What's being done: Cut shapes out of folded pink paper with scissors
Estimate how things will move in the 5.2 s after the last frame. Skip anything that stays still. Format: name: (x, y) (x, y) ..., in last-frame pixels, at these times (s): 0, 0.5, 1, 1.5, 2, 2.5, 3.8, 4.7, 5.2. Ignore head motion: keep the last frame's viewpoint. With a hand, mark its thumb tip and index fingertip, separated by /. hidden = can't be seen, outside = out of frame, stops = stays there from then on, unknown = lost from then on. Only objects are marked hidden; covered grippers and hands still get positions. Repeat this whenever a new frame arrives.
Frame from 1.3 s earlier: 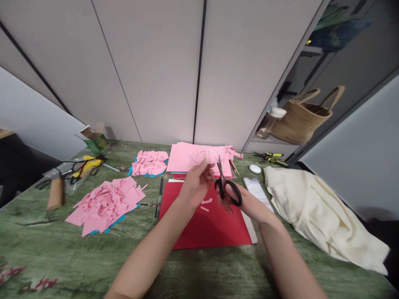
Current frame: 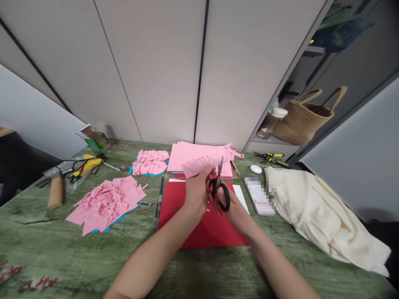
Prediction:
black-handled scissors: (219, 184) (219, 184) (220, 183) (224, 178) (218, 184) (220, 184) (220, 184) (227, 188) (223, 189)
folded pink paper with drawn pattern: (203, 164) (203, 163) (205, 162) (208, 159) (203, 165) (203, 168) (206, 172) (216, 174) (211, 178)
left hand: (211, 165)/(212, 171) (211, 167)/(212, 170) (215, 165)/(215, 168) (192, 152)/(192, 147) (200, 160)/(200, 157) (200, 162)/(201, 158) (204, 163)/(205, 159) (212, 171)/(211, 167) (210, 163)/(205, 169)
right hand: (216, 187)/(213, 195) (216, 187)/(212, 196) (217, 185)/(213, 195) (222, 180)/(215, 187) (215, 187)/(213, 195) (217, 188)/(213, 195) (217, 186)/(212, 193) (220, 187)/(217, 194) (217, 188)/(218, 197)

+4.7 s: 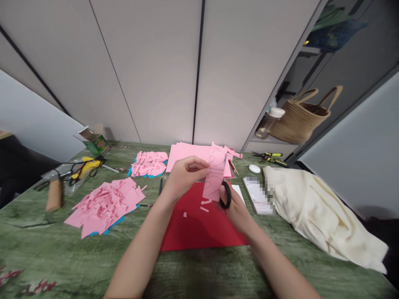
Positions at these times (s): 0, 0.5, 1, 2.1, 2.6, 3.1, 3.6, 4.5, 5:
folded pink paper with drawn pattern: (214, 174) (209, 179) (219, 181) (217, 183) (214, 182) (214, 183) (210, 180) (209, 182) (206, 180)
left hand: (210, 171)/(208, 168) (207, 163)/(203, 169) (213, 167)/(208, 173) (209, 169)/(207, 175) (209, 168)/(201, 175) (208, 168)/(202, 175) (206, 165)/(202, 172) stops

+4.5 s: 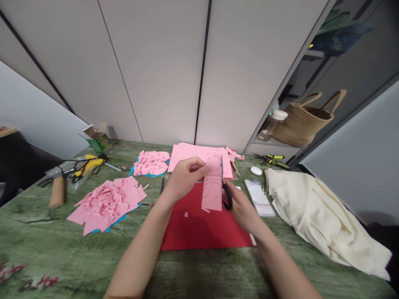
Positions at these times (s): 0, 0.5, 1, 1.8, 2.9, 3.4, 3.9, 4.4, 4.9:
black-handled scissors: (224, 185) (224, 184) (222, 184) (224, 185) (225, 187) (224, 187) (227, 188) (228, 191) (228, 193)
folded pink paper with drawn pattern: (213, 182) (209, 180) (205, 182) (205, 179) (198, 180) (197, 183) (196, 183) (196, 185) (194, 185)
right hand: (219, 189)/(216, 194) (218, 189)/(221, 197) (218, 189)/(221, 197) (219, 189)/(224, 198) (222, 192)/(225, 199) (221, 193)/(225, 200) (225, 195)/(228, 202) (226, 196)/(226, 201) (227, 198)/(230, 205)

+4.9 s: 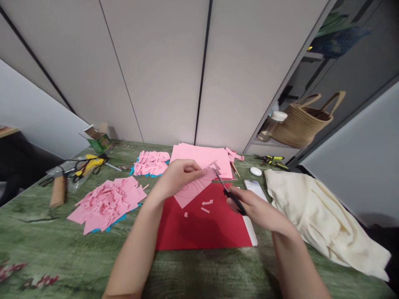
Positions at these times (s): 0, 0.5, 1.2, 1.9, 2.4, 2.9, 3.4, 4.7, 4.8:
folded pink paper with drawn pattern: (194, 185) (192, 187) (191, 180) (207, 178) (207, 176) (209, 180) (208, 182) stops
left hand: (205, 172)/(200, 178) (205, 174)/(199, 180) (199, 166)/(197, 171) (212, 164)/(208, 165) (209, 165)/(210, 163) (207, 178)/(217, 170) (207, 179)/(217, 171) stops
right hand: (226, 198)/(230, 205) (226, 200)/(237, 209) (227, 199)/(237, 208) (234, 200)/(242, 205) (233, 203)/(245, 208) (232, 207)/(241, 211) (232, 209)/(235, 211) stops

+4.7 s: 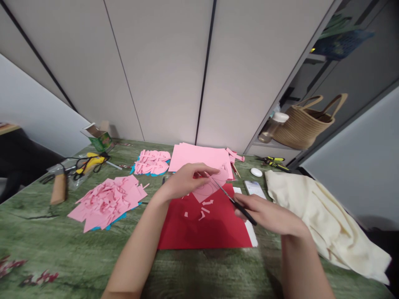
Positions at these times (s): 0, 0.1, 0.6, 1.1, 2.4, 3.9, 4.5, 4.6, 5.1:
black-handled scissors: (232, 199) (232, 199) (232, 199) (232, 198) (231, 198) (228, 198) (224, 193) (223, 192) (243, 185)
folded pink paper with drawn pattern: (209, 183) (209, 183) (209, 182) (208, 183) (209, 183) (206, 182) (204, 178) (204, 174) (203, 170)
left hand: (209, 179)/(220, 173) (209, 179)/(220, 173) (209, 179)/(220, 172) (207, 178)/(220, 171) (210, 181)/(220, 172) (205, 180)/(217, 170) (204, 175)/(214, 166) (204, 173)/(213, 163) (199, 170)/(209, 160)
right hand: (233, 209)/(236, 213) (233, 209)/(237, 213) (233, 208)/(236, 213) (234, 207)/(237, 213) (230, 205)/(237, 212) (225, 204)/(237, 212) (222, 198)/(233, 207) (221, 198)/(230, 207) (242, 191)/(246, 200)

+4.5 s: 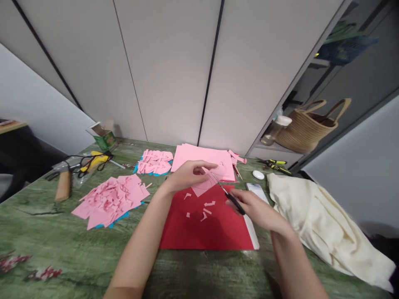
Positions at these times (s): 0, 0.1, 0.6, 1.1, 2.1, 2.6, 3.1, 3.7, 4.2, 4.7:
black-handled scissors: (228, 194) (226, 193) (247, 186) (254, 175) (246, 179) (242, 195) (241, 195) (238, 195) stops
folded pink paper with drawn pattern: (208, 179) (208, 175) (207, 171) (228, 179) (214, 161) (217, 161) (220, 162) (221, 162) (218, 162) (217, 162)
left hand: (208, 176)/(218, 167) (208, 174)/(217, 164) (203, 170)/(213, 161) (226, 182)/(230, 165) (216, 162)/(219, 166) (224, 167)/(226, 171) (229, 172)/(230, 174) (226, 172)/(227, 176) stops
right hand: (225, 199)/(236, 208) (224, 199)/(233, 208) (246, 193)/(249, 201) (242, 174)/(248, 175) (241, 186)/(239, 190) (238, 200)/(245, 208) (238, 200)/(242, 207) (237, 200)/(240, 209) (235, 198)/(240, 208) (234, 197)/(237, 206)

